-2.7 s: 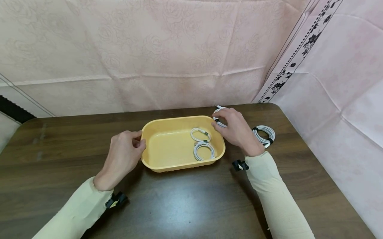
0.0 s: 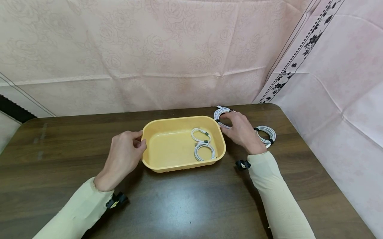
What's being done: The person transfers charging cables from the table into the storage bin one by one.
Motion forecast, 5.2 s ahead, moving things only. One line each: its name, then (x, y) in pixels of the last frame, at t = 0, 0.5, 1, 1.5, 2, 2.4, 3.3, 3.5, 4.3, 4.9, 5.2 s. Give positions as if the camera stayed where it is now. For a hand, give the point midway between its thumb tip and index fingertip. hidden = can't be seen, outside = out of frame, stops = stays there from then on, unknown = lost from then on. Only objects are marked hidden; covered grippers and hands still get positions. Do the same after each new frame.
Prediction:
right hand: (219, 122) (220, 123) (220, 124) (221, 125) (221, 125) (222, 126) (223, 128) stops

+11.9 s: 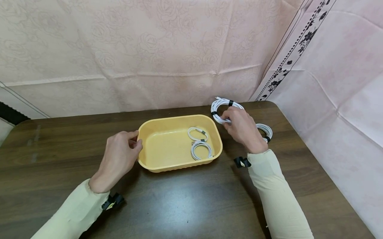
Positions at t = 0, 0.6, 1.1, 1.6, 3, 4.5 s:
large coiled white cable with black straps: (227, 112) (227, 110) (226, 110) (226, 110) (221, 112) (218, 112)
right hand: (222, 122) (220, 122) (220, 122) (219, 122) (215, 124) (212, 126)

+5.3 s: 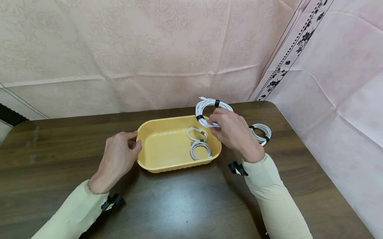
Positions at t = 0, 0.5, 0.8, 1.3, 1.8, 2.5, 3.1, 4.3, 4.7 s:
large coiled white cable with black straps: (214, 113) (213, 114) (211, 114) (209, 115) (208, 116) (204, 118) (201, 119) (195, 123) (192, 125)
right hand: (209, 127) (207, 128) (206, 128) (205, 130) (204, 131) (200, 132) (198, 134) (192, 140) (190, 142)

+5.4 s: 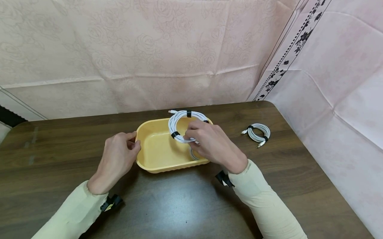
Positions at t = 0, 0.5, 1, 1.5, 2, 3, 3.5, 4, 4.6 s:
large coiled white cable with black straps: (188, 127) (184, 129) (183, 130) (181, 131) (178, 134) (175, 137) (173, 138) (172, 140) (171, 141)
right hand: (187, 143) (185, 146) (184, 147) (182, 147) (180, 151) (179, 153) (178, 154) stops

